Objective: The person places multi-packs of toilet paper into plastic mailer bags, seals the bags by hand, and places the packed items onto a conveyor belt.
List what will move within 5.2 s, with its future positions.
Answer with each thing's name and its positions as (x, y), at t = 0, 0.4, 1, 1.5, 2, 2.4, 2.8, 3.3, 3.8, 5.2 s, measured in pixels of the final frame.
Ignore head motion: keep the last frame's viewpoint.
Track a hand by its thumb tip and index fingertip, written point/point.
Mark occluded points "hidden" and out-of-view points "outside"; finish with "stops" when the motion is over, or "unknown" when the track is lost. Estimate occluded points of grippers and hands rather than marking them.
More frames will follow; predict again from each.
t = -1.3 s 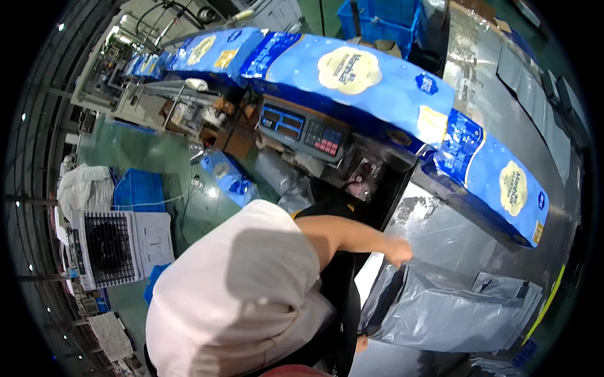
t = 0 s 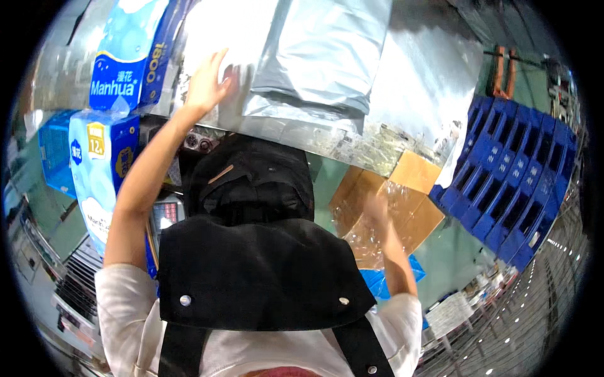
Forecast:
filled gray plastic mailer bag: (323, 42) (322, 44) (338, 4) hidden hidden hidden hidden hidden hidden hidden
blue toilet paper multi-pack: (102, 188) (102, 188) (102, 188) (102, 188) (102, 188) (116, 194) (122, 159) (127, 122) (227, 122) hidden
blue toilet paper multi-pack: (151, 314) (151, 314) (151, 314) (151, 314) (151, 314) (151, 314) (151, 314) (151, 314) (145, 286) (92, 164)
blue toilet paper multi-pack: (173, 349) (173, 349) (173, 349) (173, 349) (173, 349) (173, 349) (173, 349) (173, 349) (173, 349) (121, 261)
left hand: (232, 74)/(234, 54) (240, 92)/(247, 86) (275, 26)/(287, 36) unknown
right hand: (365, 190)/(368, 178) (375, 124)/(369, 114) (391, 58)/(384, 50) unknown

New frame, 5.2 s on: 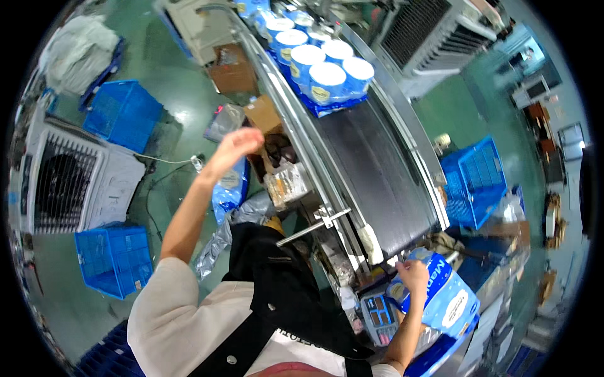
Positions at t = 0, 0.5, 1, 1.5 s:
blue toilet paper multi-pack: (442, 297) (445, 314) (445, 314) hidden
pair of blue-wrapped toilet rolls: (341, 80) (374, 127) (522, 228) hidden
pair of blue-wrapped toilet rolls: (321, 57) (355, 95) (461, 151) hidden
left hand: (254, 143)/(258, 135) (339, 98)/(359, 100) (411, 129)/(433, 119) (536, 193)/(543, 181)
right hand: (398, 257)/(405, 262) (364, 134)/(373, 121) (516, 235)/(521, 227) (469, 278)/(477, 273)

